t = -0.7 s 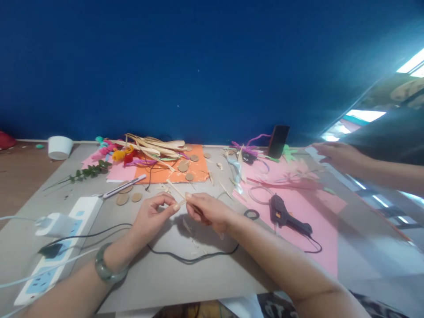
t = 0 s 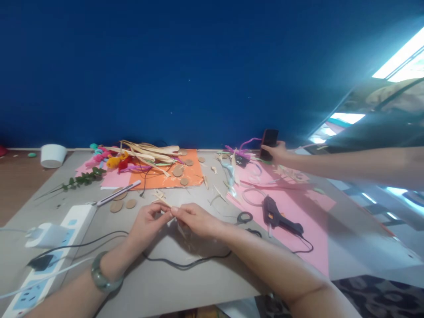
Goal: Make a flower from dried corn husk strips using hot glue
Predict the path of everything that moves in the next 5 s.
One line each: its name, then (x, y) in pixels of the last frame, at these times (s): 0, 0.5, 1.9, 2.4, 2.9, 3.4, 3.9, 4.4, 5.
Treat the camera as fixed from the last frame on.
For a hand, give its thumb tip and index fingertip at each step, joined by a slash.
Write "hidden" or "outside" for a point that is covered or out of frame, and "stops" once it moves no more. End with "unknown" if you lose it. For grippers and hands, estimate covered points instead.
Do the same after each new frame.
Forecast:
long thin corn husk strip: (166, 204) (180, 183) (165, 202) stops
short corn husk piece: (171, 221) (170, 211) (172, 221) (172, 222) stops
right hand: (171, 208)/(183, 225) (185, 188)/(195, 207) (172, 207)/(182, 227) (171, 209)/(182, 227) (170, 211)/(182, 229) (170, 212)/(184, 232) stops

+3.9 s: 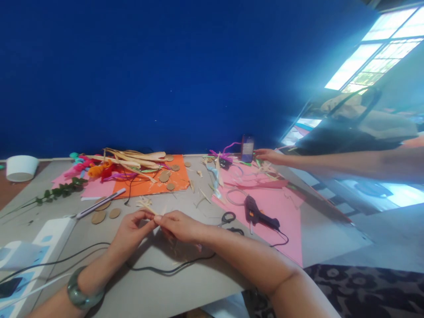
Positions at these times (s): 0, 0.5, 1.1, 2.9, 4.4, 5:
long thin corn husk strip: (149, 210) (149, 210) (149, 209) (176, 204) stops
short corn husk piece: (156, 230) (157, 230) (156, 229) (154, 208) stops
left hand: (158, 219)/(157, 223) (158, 220)/(156, 224) (158, 219)/(156, 224) (153, 213)/(148, 216) stops
right hand: (153, 217)/(169, 235) (154, 218)/(168, 236) (154, 217)/(168, 236) (254, 170)/(249, 163) (245, 166)/(245, 155) (248, 166)/(249, 155)

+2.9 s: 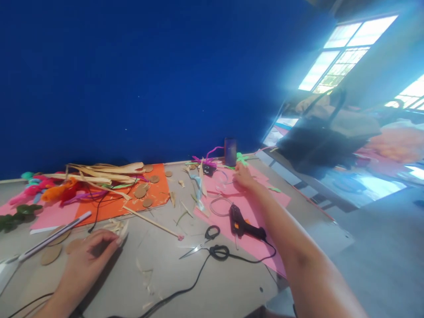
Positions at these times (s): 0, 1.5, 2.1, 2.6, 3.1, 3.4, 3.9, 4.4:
short corn husk piece: (123, 232) (123, 231) (124, 230) (124, 231) (123, 234) (122, 235) (123, 246) (111, 232)
left hand: (120, 241)/(116, 243) (123, 238)/(117, 243) (123, 239)/(117, 244) (123, 240)/(117, 244) (121, 241)/(116, 244) (121, 242)/(117, 245) (117, 256)/(116, 258) (110, 242)/(107, 243)
right hand: (237, 174)/(232, 167) (228, 171)/(227, 158) (231, 170)/(232, 158) unknown

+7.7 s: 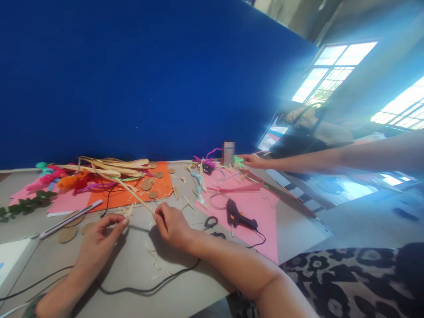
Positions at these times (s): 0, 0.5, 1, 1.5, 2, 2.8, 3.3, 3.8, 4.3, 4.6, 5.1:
long thin corn husk strip: (137, 196) (136, 197) (128, 207) (119, 217) (119, 222) (118, 223) (132, 201) (126, 219) (146, 189) (128, 223) (147, 202)
short corn husk piece: (129, 213) (128, 214) (133, 217) (137, 222) (143, 228) (144, 228) (142, 230) (139, 239) (131, 228) (134, 228) (138, 227)
left hand: (127, 221)/(124, 223) (127, 221)/(124, 223) (133, 224)/(130, 226) (136, 226)/(134, 229) (139, 234)/(140, 234) (141, 235)/(140, 238) (139, 229)/(138, 233) (142, 230)/(140, 234) (132, 223)/(129, 229) (119, 220)/(121, 224) (120, 219)/(122, 222)
right hand: (156, 216)/(156, 217) (156, 217)/(156, 217) (151, 222)/(145, 218) (147, 233)/(142, 234) (138, 235)/(151, 237) (139, 234)/(149, 238) (148, 212)/(155, 225) (139, 230)/(145, 244) (152, 204)/(164, 222) (145, 245)/(150, 242) (147, 231)/(149, 232)

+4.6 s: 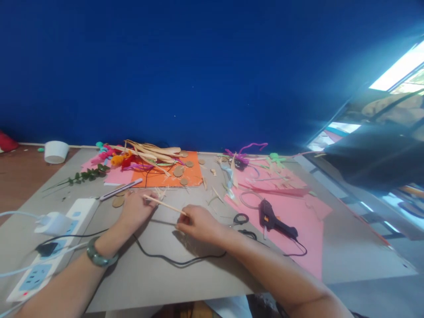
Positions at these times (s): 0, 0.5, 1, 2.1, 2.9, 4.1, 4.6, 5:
long thin corn husk strip: (164, 204) (182, 188) (192, 178) (161, 203) (186, 172) (166, 200) (168, 190) (164, 200)
short corn husk piece: (170, 209) (174, 210) (178, 210) (172, 220) (175, 211) (170, 222) (176, 209) (171, 223)
left hand: (157, 199)/(157, 203) (157, 199)/(158, 201) (177, 214)/(174, 216) (177, 213)/(172, 219) (174, 210)/(170, 216) stops
right hand: (178, 226)/(182, 225) (180, 215)/(182, 216) (180, 202)/(184, 204) (175, 212)/(183, 227) (191, 189)/(198, 207) (173, 212)/(184, 224) (181, 200)/(193, 219) (173, 213)/(185, 225)

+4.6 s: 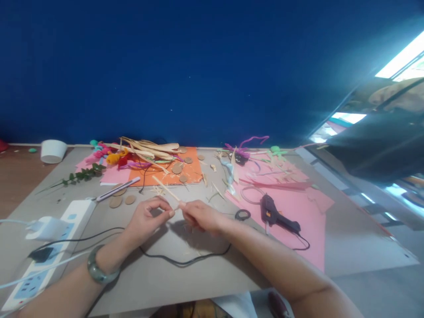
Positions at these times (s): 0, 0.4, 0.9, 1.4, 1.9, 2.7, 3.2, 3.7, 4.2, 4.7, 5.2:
long thin corn husk strip: (166, 189) (163, 200) (160, 197) (191, 167) (196, 162) (194, 165) (192, 166) (191, 167) (191, 167) (189, 174) (172, 202)
short corn husk piece: (176, 209) (170, 223) (174, 214) (158, 203) hidden hidden hidden hidden hidden hidden hidden
left hand: (173, 212)/(171, 215) (174, 212)/(171, 215) (174, 213)/(171, 216) (155, 207)/(151, 210) (152, 206)/(161, 200) (146, 201)/(159, 194) (152, 204)/(156, 202) (152, 209)/(167, 206) (154, 204)/(162, 199) (172, 219)/(174, 215) (165, 210)/(167, 206)
right hand: (180, 200)/(193, 219) (172, 214)/(185, 225) (175, 207)/(187, 226) (196, 179)/(203, 196) (199, 175)/(205, 190) (196, 179)/(203, 192) (195, 180)/(202, 193) (194, 181)/(201, 194) (194, 182)/(201, 194) (191, 191)/(200, 197) (191, 222)/(188, 220)

